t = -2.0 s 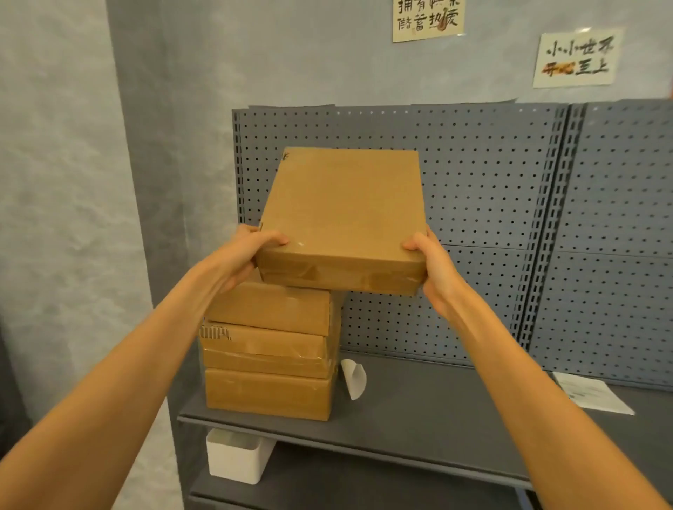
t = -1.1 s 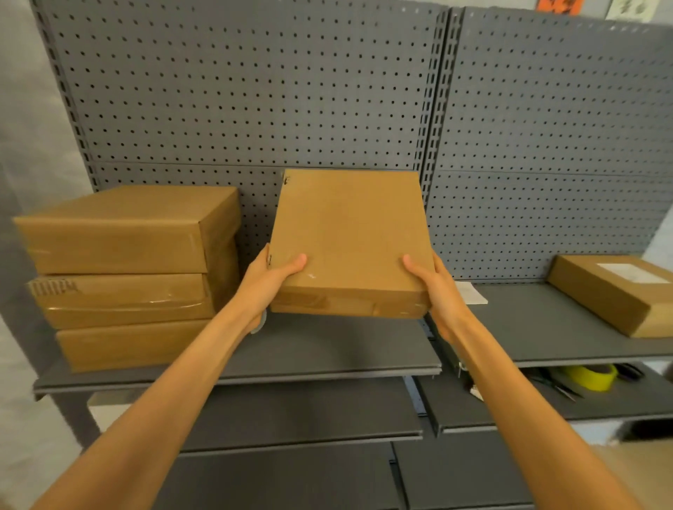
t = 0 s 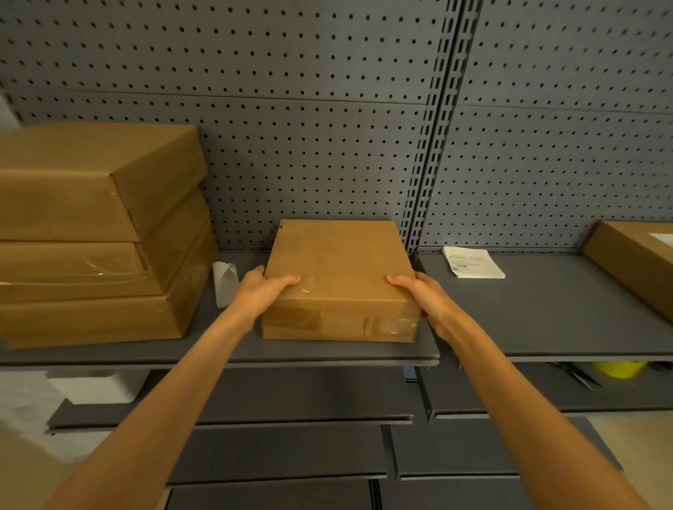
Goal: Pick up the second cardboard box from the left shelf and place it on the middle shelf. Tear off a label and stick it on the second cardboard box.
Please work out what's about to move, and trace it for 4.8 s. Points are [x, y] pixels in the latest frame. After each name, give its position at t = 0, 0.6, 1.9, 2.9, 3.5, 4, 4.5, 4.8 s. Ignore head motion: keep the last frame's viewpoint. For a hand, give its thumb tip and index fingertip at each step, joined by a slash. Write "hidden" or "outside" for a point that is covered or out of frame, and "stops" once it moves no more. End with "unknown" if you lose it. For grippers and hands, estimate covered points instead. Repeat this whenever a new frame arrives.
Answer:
white printed shipping label: [473, 263] [473, 263] [468, 265] [455, 225] [423, 207] [423, 207] [415, 221] [408, 226]
left hand: [298, 271]/[273, 268] [364, 248]/[359, 234] [400, 232]/[393, 230] [397, 225]/[398, 222] [389, 231]/[393, 233] stops
right hand: [387, 275]/[397, 273] [400, 254]/[408, 235] [480, 268]/[496, 273] [478, 224]/[473, 232] [445, 212]/[439, 216] [444, 213]/[439, 216] [434, 224]/[433, 227] [421, 236]/[426, 221]

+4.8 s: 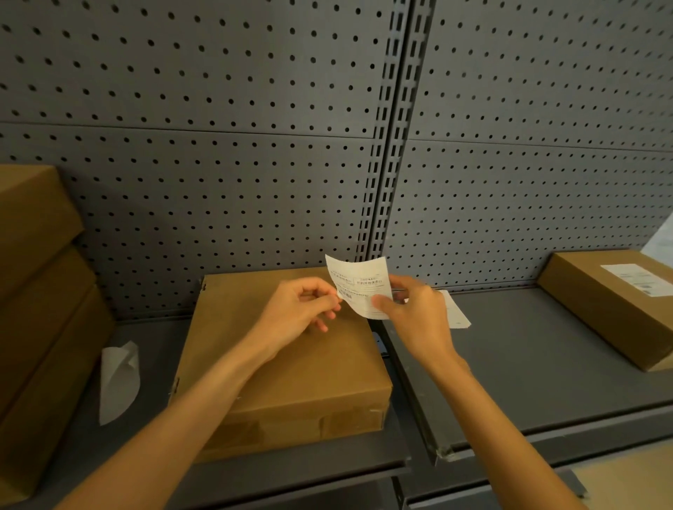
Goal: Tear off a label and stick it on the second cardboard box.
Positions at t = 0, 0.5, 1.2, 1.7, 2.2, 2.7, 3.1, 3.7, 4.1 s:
white printed shipping label: [361, 286] [355, 274] [349, 295] [343, 284] [352, 292] [367, 277] [332, 280] [316, 285] [335, 251]
white label backing paper: hidden hidden hidden hidden hidden hidden hidden [296, 299] [232, 300]
left hand: [336, 300]/[342, 301] [332, 298]/[337, 299] [326, 294]/[333, 295] [333, 298]/[339, 298] [329, 298]/[334, 299] [255, 279]/[262, 283] [289, 253]/[297, 277] [287, 275]/[282, 288] [204, 288]/[201, 303]
right hand: [377, 296]/[381, 275] [364, 292]/[391, 250] [358, 283]/[392, 242] [338, 292]/[334, 287] [366, 281]/[357, 288] [402, 257]/[394, 264] [361, 257]/[351, 262] [355, 260]/[344, 266] [381, 244]/[373, 249]

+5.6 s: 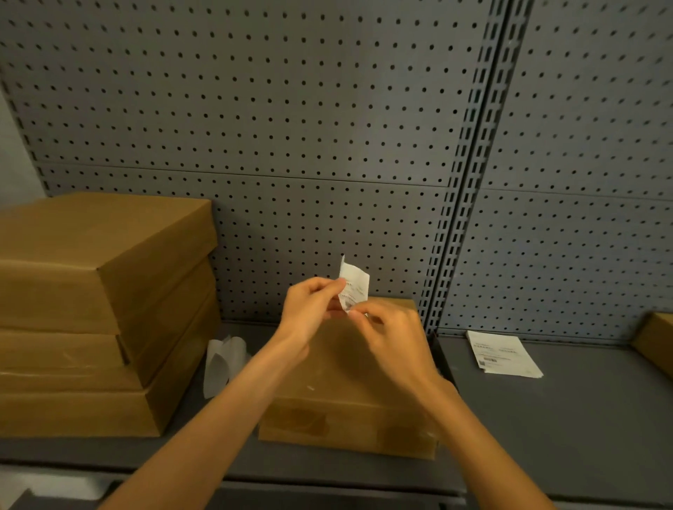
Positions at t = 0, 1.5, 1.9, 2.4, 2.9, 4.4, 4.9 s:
white printed shipping label: [353, 285] [355, 317] [356, 331] stops
left hand: [342, 282]/[347, 288] [330, 304]/[326, 318] [334, 318]/[327, 329] [335, 322]/[325, 331] [342, 322]/[347, 304] [365, 372]/[380, 343] [332, 345]/[341, 317]
right hand: [349, 312]/[344, 308] [380, 309]/[390, 332] [378, 323]/[389, 341] [375, 325]/[386, 340] [360, 330]/[356, 307] [384, 329]/[393, 308] [350, 359]/[351, 327]

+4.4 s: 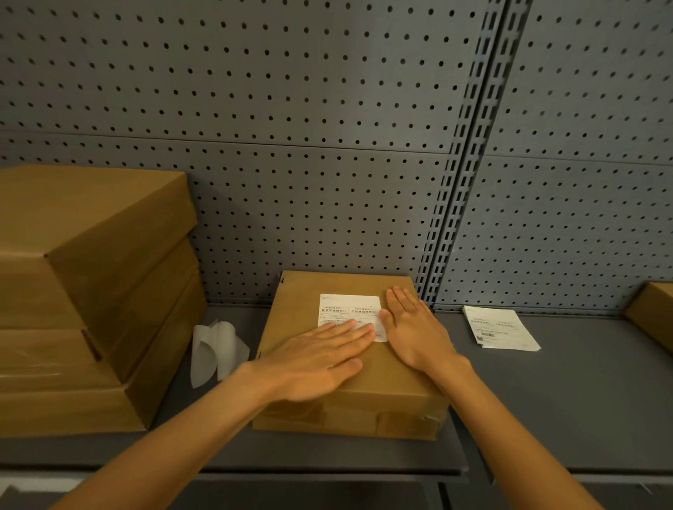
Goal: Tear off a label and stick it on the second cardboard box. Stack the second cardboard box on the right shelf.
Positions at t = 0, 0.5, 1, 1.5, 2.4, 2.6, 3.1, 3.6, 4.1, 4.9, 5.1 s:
taped cardboard box with dark corner mark: [348, 356] [348, 356] [348, 356] [348, 356] [348, 354] [346, 353] [362, 312] [486, 257] outside outside outside
left hand: [365, 356]/[379, 324] [328, 328]/[336, 298] [330, 329]/[337, 299] [334, 319]/[335, 292] [294, 317]/[270, 307] [294, 326]/[293, 338] [302, 309]/[293, 292] [413, 246]/[401, 222] outside outside outside
right hand: [382, 308]/[390, 286] [347, 342]/[347, 308] [363, 314]/[367, 282] [376, 306]/[379, 282] [409, 307]/[424, 300] [414, 332]/[407, 341] [430, 328]/[432, 310] [604, 305]/[615, 280] outside unknown

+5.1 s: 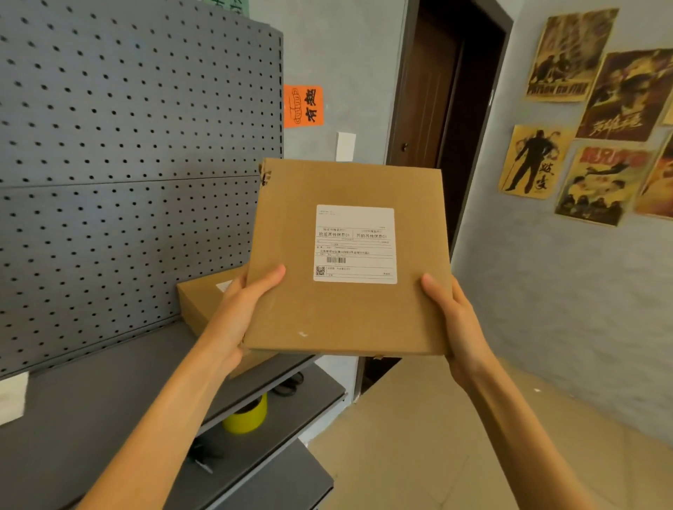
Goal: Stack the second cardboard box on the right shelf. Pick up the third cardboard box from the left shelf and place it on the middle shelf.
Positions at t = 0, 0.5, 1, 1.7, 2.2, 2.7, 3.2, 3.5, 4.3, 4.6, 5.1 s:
taped cardboard box with dark corner mark: [349, 259] [308, 225] [269, 238] [259, 277] [259, 278] [244, 279] stops
left hand: [283, 265]/[281, 256] [265, 228]/[237, 230] [224, 254]/[212, 252] [220, 268]/[223, 275] [214, 262]/[211, 270] [75, 308]/[47, 294] unknown
right hand: [421, 274]/[423, 259] [366, 225]/[364, 221] [328, 228]/[317, 227] [306, 247]/[303, 254] [306, 239]/[302, 236] [226, 254]/[208, 233] outside outside unknown

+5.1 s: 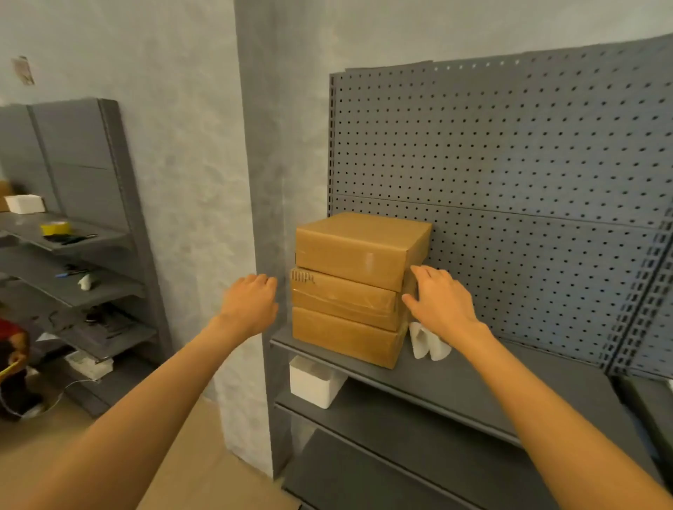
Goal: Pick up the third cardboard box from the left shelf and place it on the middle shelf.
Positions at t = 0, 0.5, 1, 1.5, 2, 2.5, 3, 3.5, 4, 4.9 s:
plain cardboard box: [363, 248] [363, 248] [373, 255] [374, 244] [406, 222] [485, 243] [649, 323] [589, 331] [532, 371] [528, 375]
left hand: [276, 298]/[270, 284] [283, 249]/[281, 236] [312, 210]/[313, 232] [324, 223]/[325, 229] [335, 213]/[341, 207] [387, 237]/[397, 221] [538, 312]/[520, 284] [523, 320]/[500, 301] [493, 339]/[472, 341] [496, 336]/[465, 315]
right hand: [404, 290]/[413, 265] [421, 250]/[427, 228] [406, 221]/[415, 248] [396, 232]/[393, 242] [406, 231]/[432, 236] [489, 283]/[539, 282] outside outside [600, 371]/[600, 382] [601, 368]/[605, 383]

